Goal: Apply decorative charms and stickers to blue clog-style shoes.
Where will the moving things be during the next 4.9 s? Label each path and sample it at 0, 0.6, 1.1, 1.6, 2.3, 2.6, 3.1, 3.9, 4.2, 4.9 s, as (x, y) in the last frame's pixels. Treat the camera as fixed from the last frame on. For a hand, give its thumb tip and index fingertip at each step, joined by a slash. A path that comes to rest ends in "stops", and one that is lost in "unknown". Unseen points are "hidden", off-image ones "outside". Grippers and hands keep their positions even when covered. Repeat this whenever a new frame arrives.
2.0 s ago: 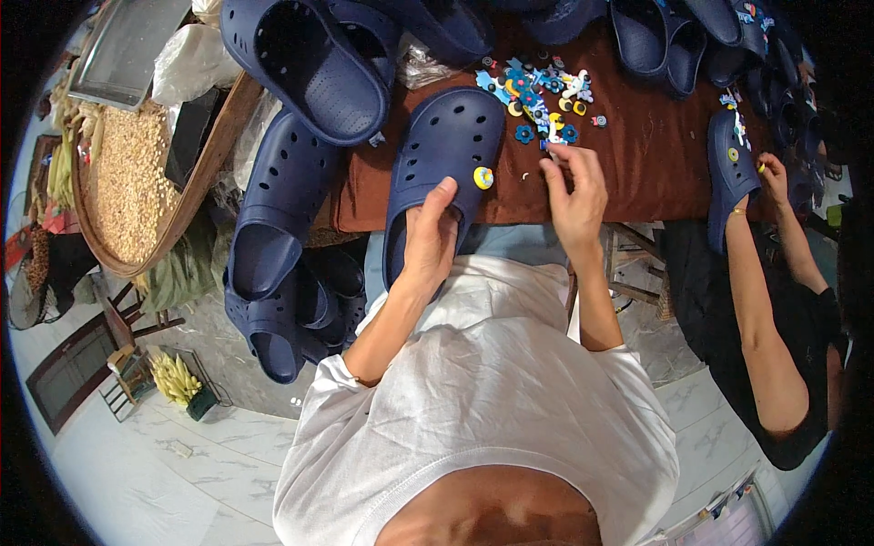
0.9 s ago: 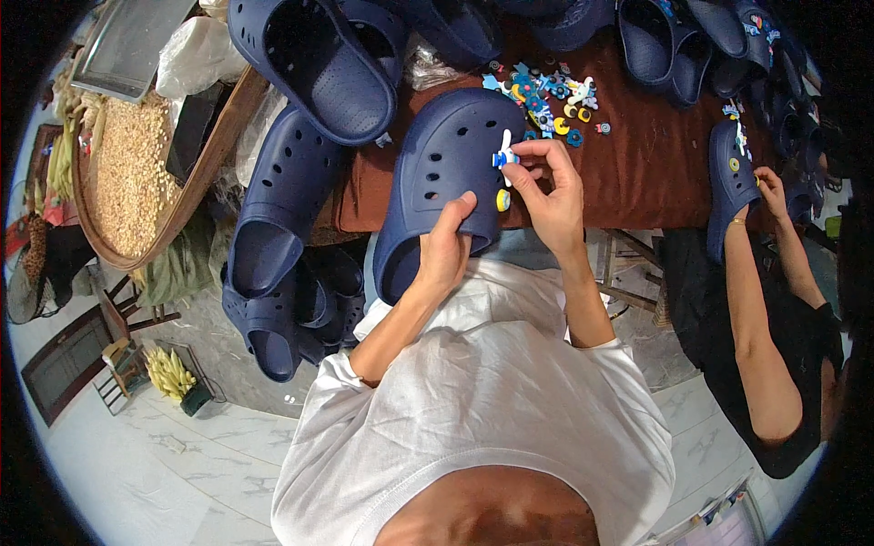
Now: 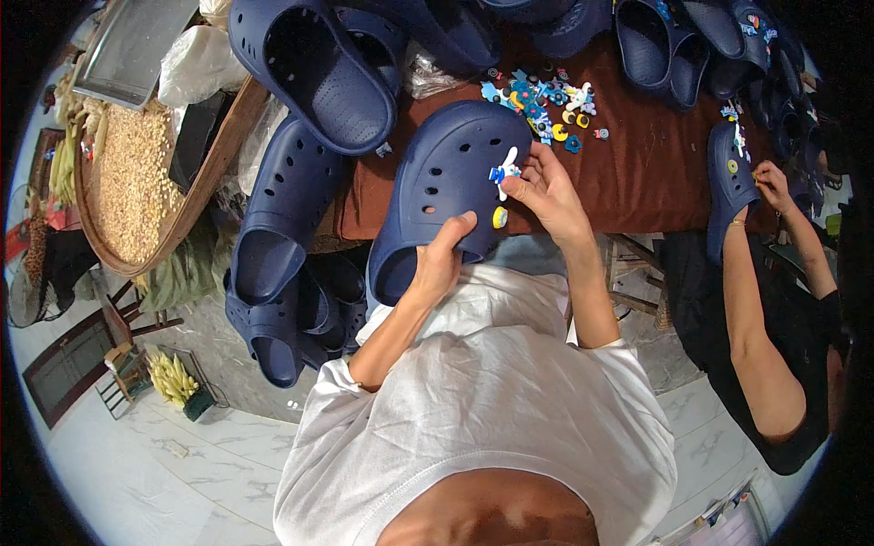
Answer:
white and blue bunny charm: (505, 172) (491, 148) (489, 143) (492, 147) (498, 154) (501, 150) (495, 150) (513, 172) (514, 175) (515, 184)
blue Alice banner charm: hidden hidden hidden hidden hidden hidden (552, 120) (511, 134) (490, 137) (489, 147)
left hand: (465, 215)/(472, 200) (439, 172)/(447, 161) (439, 167)/(442, 152) (441, 175)/(447, 157) (450, 180)/(455, 161) (454, 177)/(456, 158) (428, 173)/(445, 151) (460, 188)/(460, 158) (467, 191)/(467, 157) (479, 203)/(473, 174)
right hand: (503, 181)/(512, 143) (552, 166)/(554, 157) (543, 153)/(545, 142) (543, 142)/(553, 125) (541, 145)/(551, 126) (551, 141)/(555, 128) (561, 131)/(561, 120) (525, 136)/(520, 123) (507, 138)/(503, 127) (500, 149)/(506, 128)

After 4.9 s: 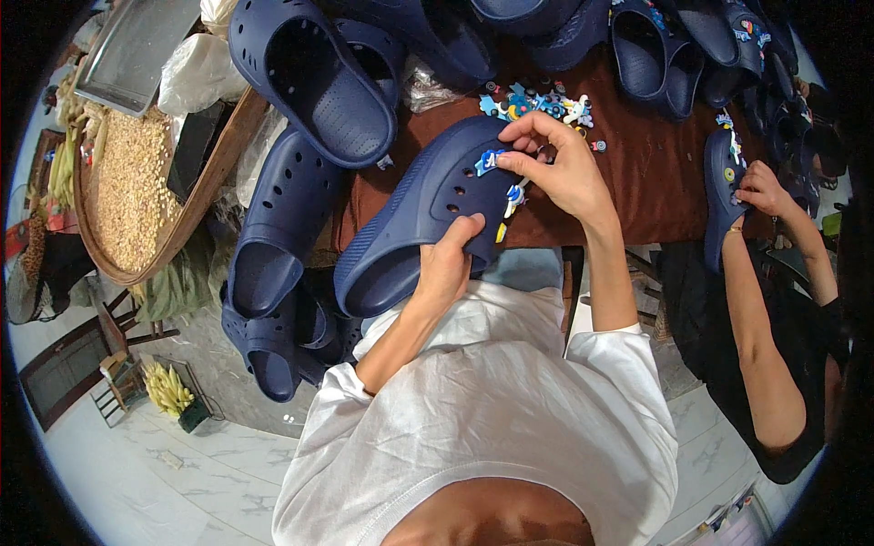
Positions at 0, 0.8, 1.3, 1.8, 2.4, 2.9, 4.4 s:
white and blue bunny charm: (515, 198) (499, 205) (492, 192) (493, 192) (497, 197) hidden (515, 248)
blue Alice banner charm: (489, 161) (464, 168) (457, 158) (458, 157) (462, 160) hidden hidden
pale blue mouse charm: hidden hidden (542, 154) (547, 153) (500, 165) (474, 178) (481, 201)
left hand: (479, 217)/(472, 188) (441, 220)/(449, 188) (431, 212)/(438, 180) (443, 214)/(449, 179) (453, 222)/(457, 183) (483, 231)/(472, 192) (479, 211)/(473, 192)
right hand: (500, 163)/(505, 142) (500, 158)/(503, 141) (553, 165)/(555, 148) (551, 158)/(551, 147) (512, 165)/(503, 154) (488, 186)/(482, 174) (483, 193)/(480, 184)

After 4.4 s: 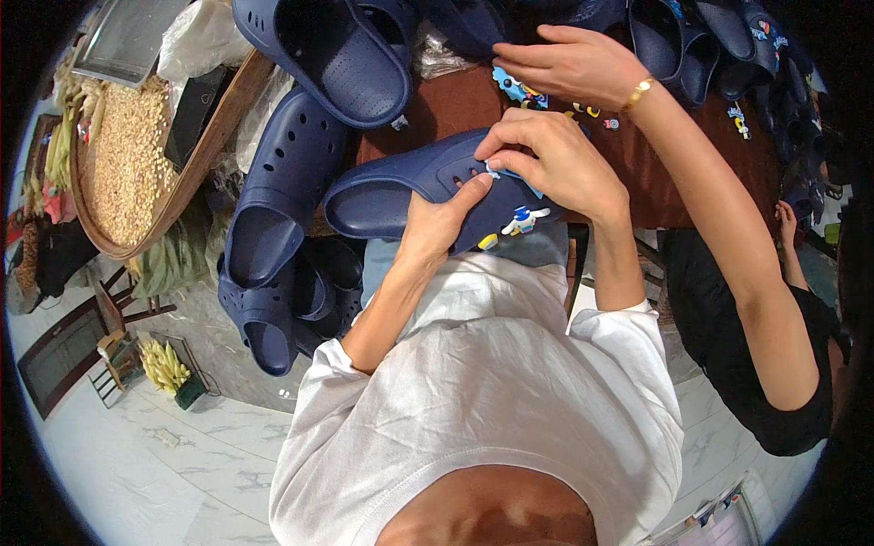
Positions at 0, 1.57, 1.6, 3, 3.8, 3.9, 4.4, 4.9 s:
navy blue clog: (440, 188) (428, 207) (428, 205) (443, 206) (455, 207) (455, 209) (456, 195) (459, 192)
white and blue bunny charm: (524, 220) (517, 244) (517, 243) (517, 233) (523, 230) (525, 230) hidden hidden
blue Alice banner charm: hidden hidden hidden (514, 179) (520, 183) (522, 183) (527, 167) (521, 168)
pale blue mouse charm: (492, 169) (503, 200) (501, 197) (484, 175) (485, 179) (489, 178) (497, 169) (494, 170)
blue flower charm: (580, 133) (580, 133) (580, 133) (580, 133) (547, 134) (560, 129) (482, 189) (481, 179)
left hand: (488, 180)/(482, 161) (496, 220)/(487, 189) (495, 218)/(485, 188) (474, 194)/(474, 179) (453, 202)/(464, 195) (457, 202)/(469, 195) (463, 192)/(475, 189) (474, 187)/(475, 179)
right hand: (494, 161)/(492, 152) (507, 199)/(509, 152) (507, 198)/(508, 152) (503, 188)/(506, 167) (544, 143)/(555, 127) (555, 140)/(567, 124) (495, 203)/(493, 189) (498, 207)/(491, 189)

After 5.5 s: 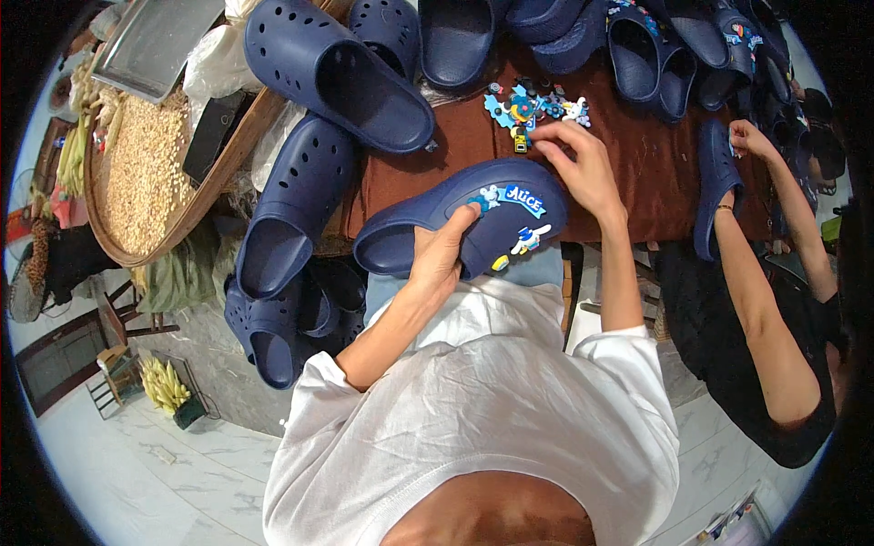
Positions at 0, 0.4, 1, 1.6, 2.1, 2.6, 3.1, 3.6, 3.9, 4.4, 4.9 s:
navy blue clog: (464, 218) (459, 220) (451, 225) (454, 216) (455, 225) (455, 220) (456, 218) (454, 224) (456, 225) (494, 178) (522, 96)
white and blue bunny charm: (529, 239) (527, 239) (525, 244) hidden hidden hidden hidden hidden (530, 247) (553, 189) (573, 64)
blue Alice banner charm: (522, 199) (519, 198) (516, 193) (513, 188) hidden hidden hidden hidden hidden (521, 149) (501, 26)
pale blue mouse charm: (490, 194) (487, 195) (493, 197) (495, 191) hidden hidden hidden hidden (505, 194) (484, 157) (467, 53)
blue flower charm: (479, 203) (476, 205) (480, 206) (481, 201) hidden hidden hidden (493, 205) (492, 203) (474, 174) (460, 77)
yellow and black rectangular charm: (520, 142) (517, 146) (489, 185) (468, 208) (469, 221) (468, 213) (468, 213) (476, 209) (473, 209) (463, 193) (455, 105)
left hand: (475, 207)/(471, 200) (476, 208)/(469, 197) (449, 211)/(468, 206) (457, 204)/(471, 210) (468, 218)/(470, 219) (465, 213)/(469, 213) (466, 209)/(461, 225) (482, 212)/(487, 214) (483, 211)/(490, 213) (457, 187)/(471, 178) (434, 102)/(476, 93)
right hand: (541, 147)/(537, 137) (522, 154)/(520, 135) (504, 190)/(496, 174) (489, 232)/(477, 217) (495, 224)/(489, 208) (485, 217)/(479, 198) (488, 226)/(484, 207) (506, 214)/(500, 198) (526, 208)/(523, 194) (521, 269)/(547, 245) (462, 244)/(488, 188)

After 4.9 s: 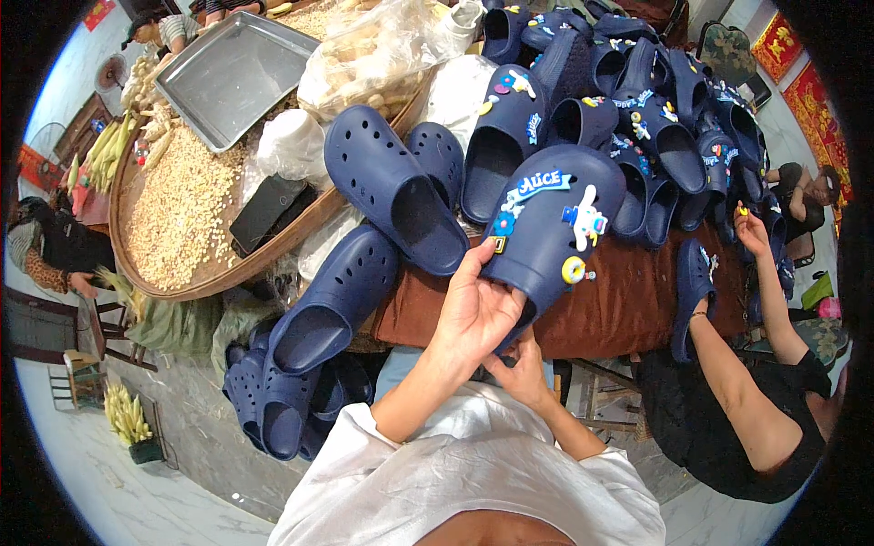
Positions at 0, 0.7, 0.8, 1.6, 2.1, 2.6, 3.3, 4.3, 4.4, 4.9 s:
navy blue clog: (544, 239) (505, 75) (487, 63) (453, 116) hidden hidden hidden hidden hidden hidden
navy blue clog: (393, 191) (393, 191) (393, 191) (410, 214) (471, 310) (478, 307) (478, 298) (477, 309) (479, 309) (473, 315)
blue flower charm: (565, 285) (565, 285) (565, 285) hidden hidden (567, 284) (518, 298) (508, 317) stops
left hand: (484, 241)/(513, 235) (427, 300)/(420, 281) (430, 296)/(415, 273) (451, 294)/(432, 280) (437, 387)/(431, 364) (461, 359)/(456, 335) (503, 309)/(502, 299) (497, 338)/(499, 329) (497, 341)/(498, 332) (508, 331)/(494, 319)
right hand: (481, 354)/(506, 310) (518, 102)/(512, 117) (495, 88)/(494, 97) (533, 295)/(534, 284) (556, 295)/(562, 287) (567, 292)/(576, 282) (518, 305)/(525, 298) (510, 322)/(512, 311) (508, 324)/(512, 314) (505, 327)/(505, 318)

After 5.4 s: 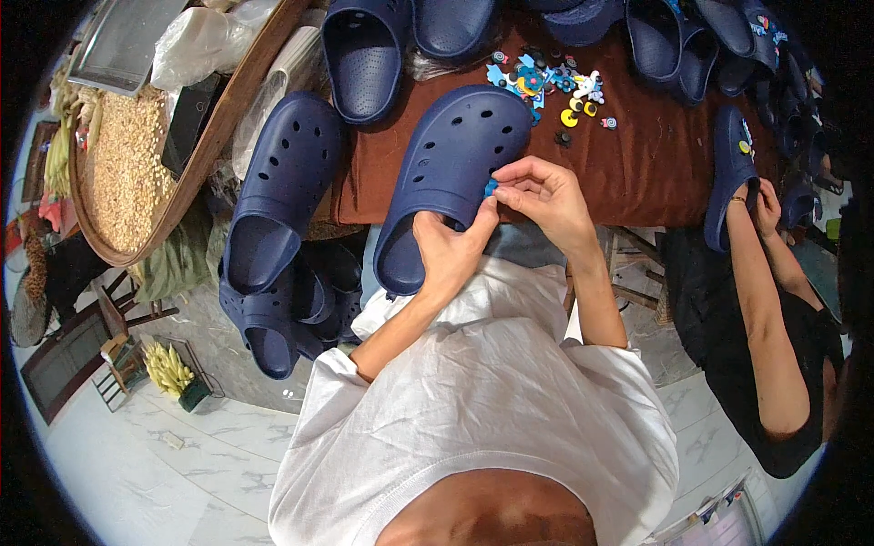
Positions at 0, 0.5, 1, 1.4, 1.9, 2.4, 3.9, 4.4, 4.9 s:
blue flower charm: (492, 188) (486, 184) (474, 194) (479, 189) (477, 190) (483, 192) (490, 205) stops
blue Alice banner charm: (498, 78) (498, 78) (498, 78) (498, 78) (523, 83) (485, 137) (493, 161) stops
left hand: (489, 199)/(477, 193) (484, 193)/(473, 185) (442, 196)/(450, 190) (434, 184)/(445, 175) (443, 184)/(455, 165) (452, 193)/(462, 179) (475, 220)/(473, 202) (469, 224)/(470, 212) (459, 216)/(463, 210)
right hand: (499, 190)/(495, 176) (493, 187)/(494, 181) (546, 114)/(548, 108) (504, 92)/(518, 77) (533, 96)/(537, 85) (497, 159)/(507, 147) (497, 159)/(499, 161) (493, 159)/(502, 153) (497, 156)/(504, 136)

